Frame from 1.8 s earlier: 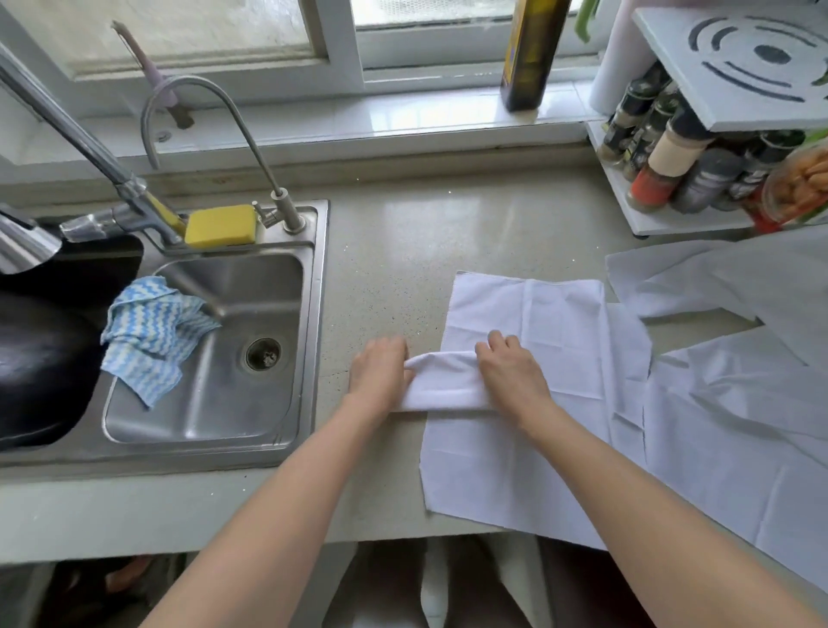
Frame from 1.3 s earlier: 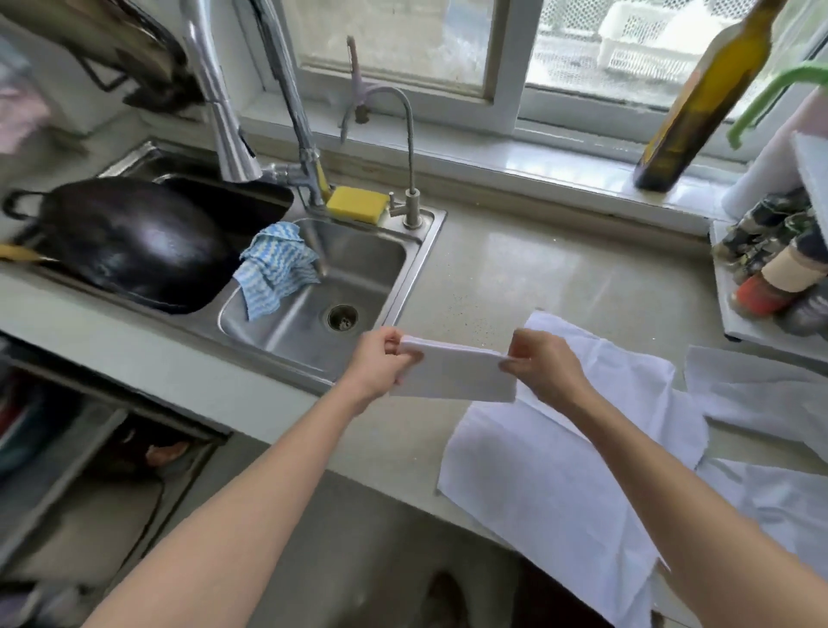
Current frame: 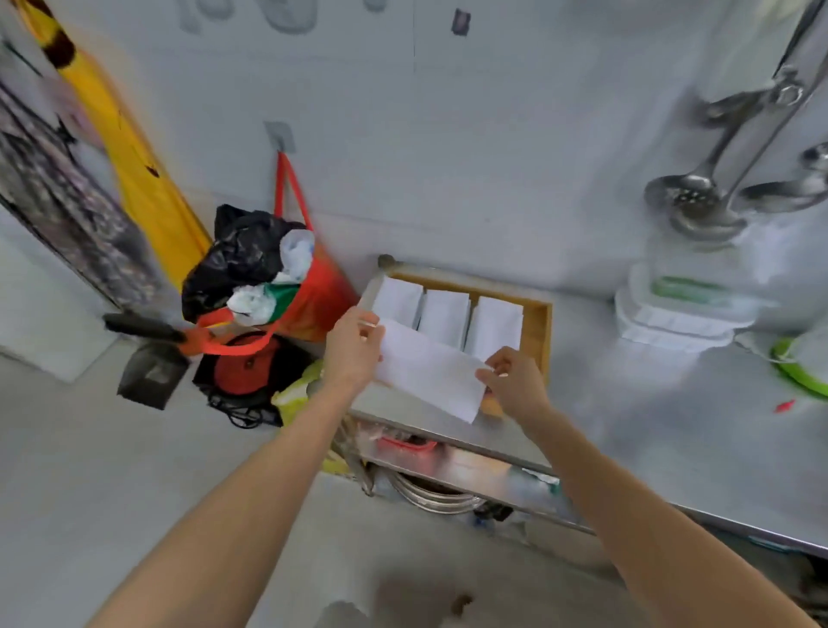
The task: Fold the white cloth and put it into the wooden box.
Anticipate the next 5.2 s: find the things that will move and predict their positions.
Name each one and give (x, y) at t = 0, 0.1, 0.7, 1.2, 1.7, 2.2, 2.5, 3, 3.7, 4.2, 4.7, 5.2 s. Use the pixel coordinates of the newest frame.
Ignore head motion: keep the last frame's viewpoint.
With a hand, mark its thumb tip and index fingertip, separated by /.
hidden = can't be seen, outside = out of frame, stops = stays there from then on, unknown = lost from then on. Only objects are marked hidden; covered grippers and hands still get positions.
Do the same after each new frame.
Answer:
white cloth: (430, 369) (427, 348) (440, 327) (439, 337) (439, 338) hidden hidden hidden hidden hidden hidden hidden
left hand: (375, 329)/(374, 325) (379, 304)/(380, 299) (455, 282)/(471, 289) (454, 307)/(470, 298) (467, 301)/(478, 281) outside unknown
right hand: (478, 371)/(484, 370) (472, 357)/(478, 356) (452, 359)/(454, 354) (452, 359)/(457, 346) (467, 351)/(475, 352) outside unknown

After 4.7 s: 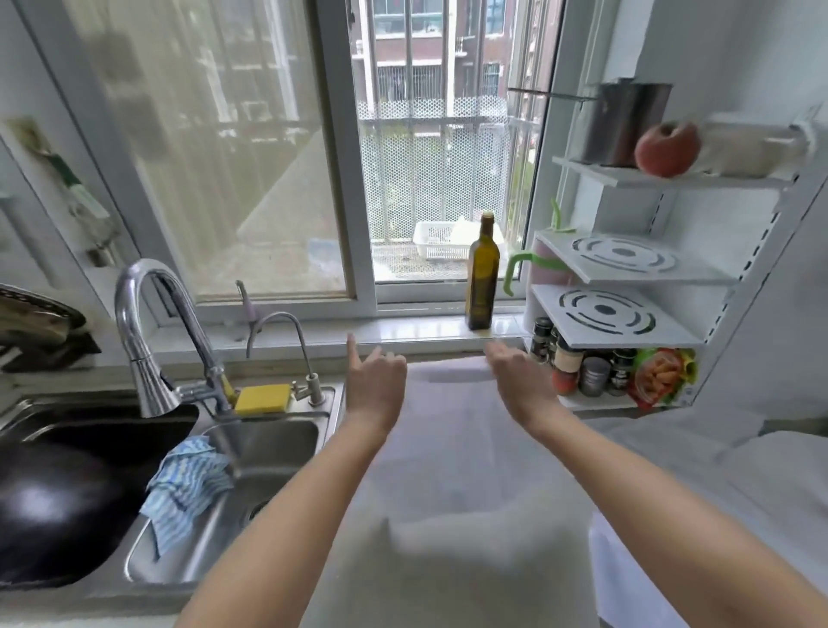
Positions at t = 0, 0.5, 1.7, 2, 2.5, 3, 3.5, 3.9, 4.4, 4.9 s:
white cloth: (450, 440) (427, 414) (437, 548) (444, 547) (441, 555) (437, 549) (435, 547) (434, 545) stops
left hand: (375, 369)/(394, 374) (354, 462)/(367, 466) (380, 497)/(378, 514) (387, 484)/(383, 498) (385, 486)/(383, 489) (384, 483)/(383, 484) (383, 478)/(378, 482) (384, 474)/(379, 480) (379, 476)/(381, 481) (408, 510)/(410, 482)
right hand: (515, 362)/(494, 361) (493, 449)/(471, 425) (524, 515)/(517, 521) (500, 491)/(501, 493) (503, 496)/(499, 491) (506, 497)/(497, 482) (505, 495)/(498, 482) (505, 492)/(499, 480) (439, 487)/(445, 463) (426, 513)/(434, 480)

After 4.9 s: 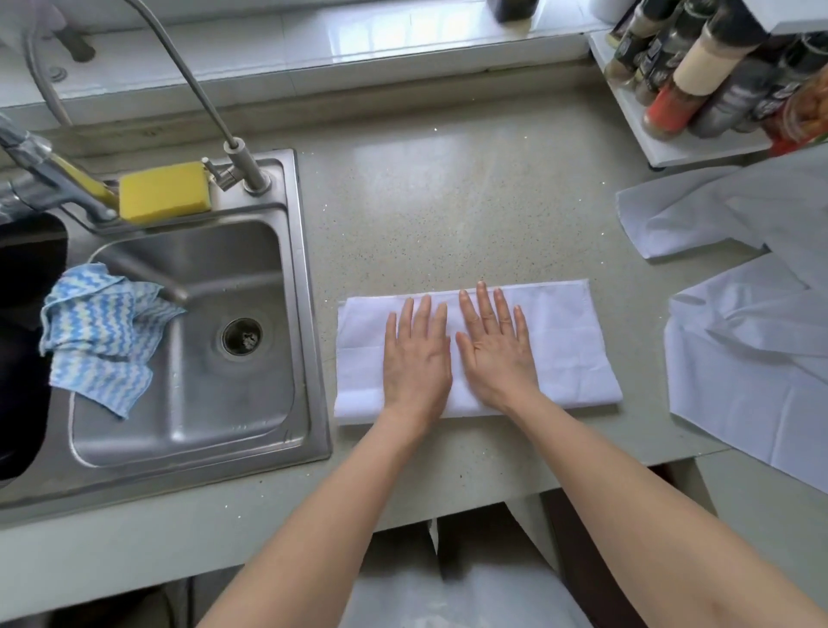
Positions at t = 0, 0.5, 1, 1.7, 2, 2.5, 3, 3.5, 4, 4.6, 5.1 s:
white cloth: (472, 351) (472, 352) (476, 352) (469, 353) (477, 357) (465, 357) (462, 356) (467, 360) (471, 346) (462, 318) (452, 288)
left hand: (441, 334)/(437, 297) (445, 354)/(433, 312) (459, 352)/(436, 312) (395, 372)/(366, 323) (448, 384)/(453, 309) (416, 298)/(414, 310) (404, 390)/(415, 357) (426, 445)/(437, 395) (432, 448)/(443, 393) (409, 321)/(399, 335) (381, 304)/(382, 294)
right hand: (461, 330)/(467, 288) (476, 365)/(480, 322) (536, 354)/(556, 311) (489, 364)/(498, 321) (493, 382)/(512, 334) (520, 397)/(510, 340) (475, 383)/(458, 346) (483, 480)/(463, 466) (503, 412)/(496, 411) (520, 293)/(509, 290) (488, 226)/(499, 231)

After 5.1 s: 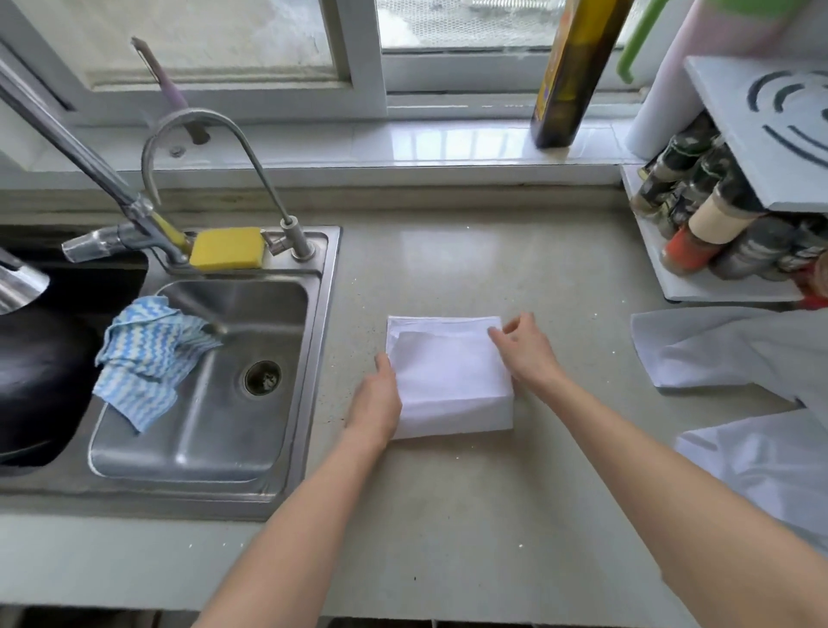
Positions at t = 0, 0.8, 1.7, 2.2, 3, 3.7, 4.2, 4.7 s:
left hand: (379, 380)/(383, 370) (375, 375)/(383, 359) (386, 351)/(391, 343) (402, 333)/(409, 320) (399, 311)/(399, 318) (405, 309)/(413, 299) (427, 362)/(425, 324) (436, 366)/(425, 322)
right hand: (493, 326)/(505, 332) (512, 381)/(509, 382) (449, 344)/(452, 308) (450, 345)/(442, 312) (449, 347)/(444, 310) (444, 351)/(444, 315) (436, 382)/(451, 346) (465, 428)/(473, 375)

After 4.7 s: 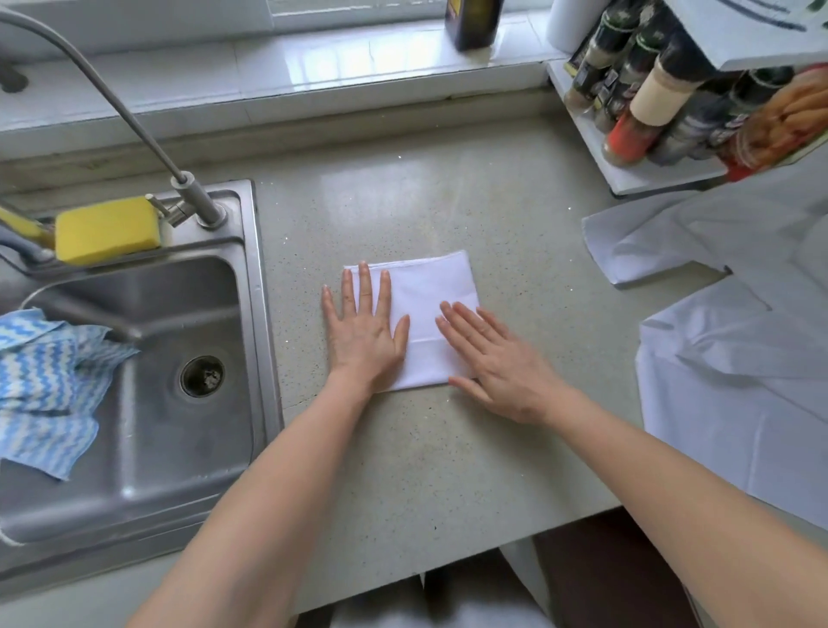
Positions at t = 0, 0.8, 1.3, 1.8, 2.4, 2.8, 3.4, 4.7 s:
white cloth: (414, 321) (415, 336) (413, 354) (411, 351) (403, 355) (410, 352) (417, 350) hidden
left hand: (403, 315)/(380, 271) (380, 369)/(378, 388) (348, 357)/(352, 379) (338, 355)/(348, 364) (341, 344)/(344, 358) (398, 364)/(378, 323) (366, 341)/(358, 349) unknown
right hand: (450, 369)/(445, 314) (483, 352)/(469, 356) (465, 308)/(471, 322) (479, 309)/(470, 304) (414, 355)/(407, 312) (422, 352)/(416, 308) (458, 300)/(447, 304) unknown

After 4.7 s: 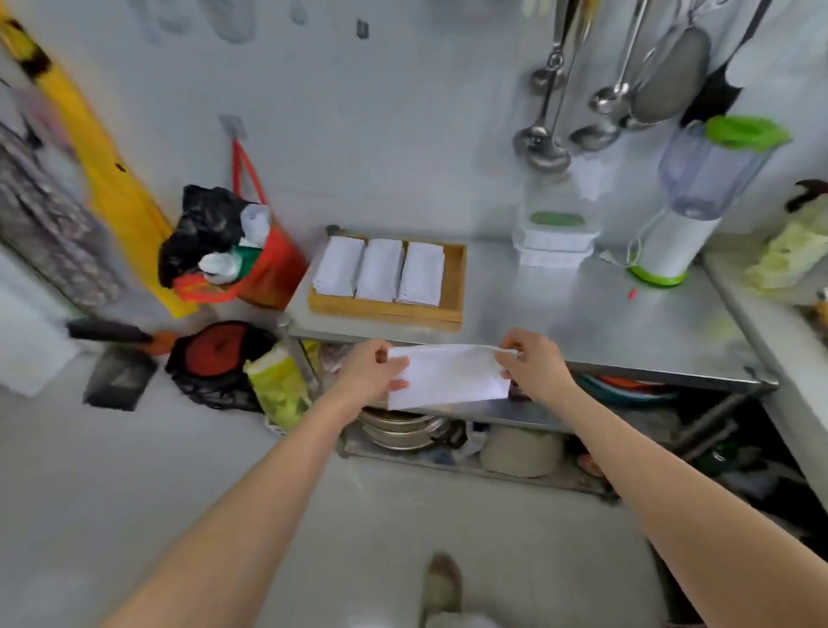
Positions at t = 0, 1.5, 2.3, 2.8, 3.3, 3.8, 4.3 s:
white cloth: (448, 375) (343, 271) hidden hidden hidden hidden hidden
left hand: (404, 360)/(394, 360) (347, 258)/(362, 244) (681, 524)/(690, 520) unknown
right hand: (502, 352)/(503, 357) (352, 279)/(352, 278) outside unknown

